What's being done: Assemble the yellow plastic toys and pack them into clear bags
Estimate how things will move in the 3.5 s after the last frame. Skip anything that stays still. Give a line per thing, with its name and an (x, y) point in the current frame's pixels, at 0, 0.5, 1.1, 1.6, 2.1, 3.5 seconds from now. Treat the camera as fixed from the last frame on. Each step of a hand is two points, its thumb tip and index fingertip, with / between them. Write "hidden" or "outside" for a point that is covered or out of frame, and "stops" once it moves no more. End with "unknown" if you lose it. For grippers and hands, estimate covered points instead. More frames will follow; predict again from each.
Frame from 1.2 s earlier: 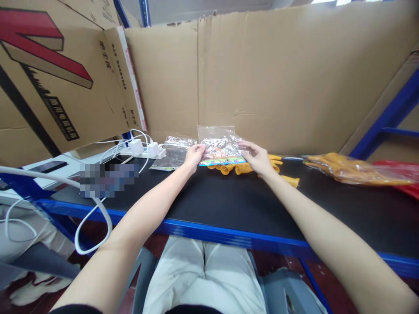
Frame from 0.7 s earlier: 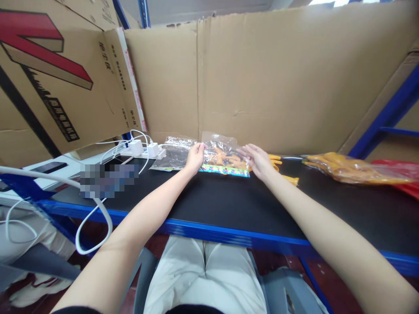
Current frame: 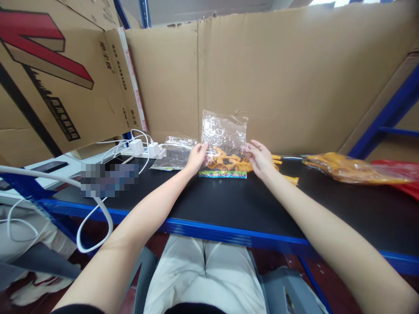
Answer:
clear plastic bag with colorful header: (224, 147) (222, 150) (226, 155) (237, 142) (236, 136) (197, 136)
left hand: (207, 143)/(208, 151) (204, 140)/(204, 152) (208, 143)/(206, 153) (201, 138)/(206, 151) (217, 162)/(216, 166) (194, 155)/(199, 146)
right hand: (246, 150)/(253, 141) (244, 147)/(246, 148) (248, 145)/(249, 148) (259, 142)/(262, 146) (251, 144)/(252, 150) (265, 142)/(262, 140)

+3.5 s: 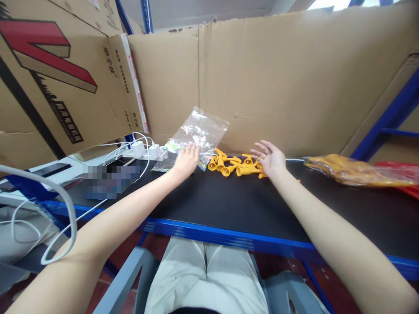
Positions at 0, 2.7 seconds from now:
clear plastic bag with colorful header: (198, 138) (177, 150)
left hand: (195, 157)/(199, 148) (199, 170)/(197, 167)
right hand: (266, 144)/(263, 142) (329, 150)/(337, 157)

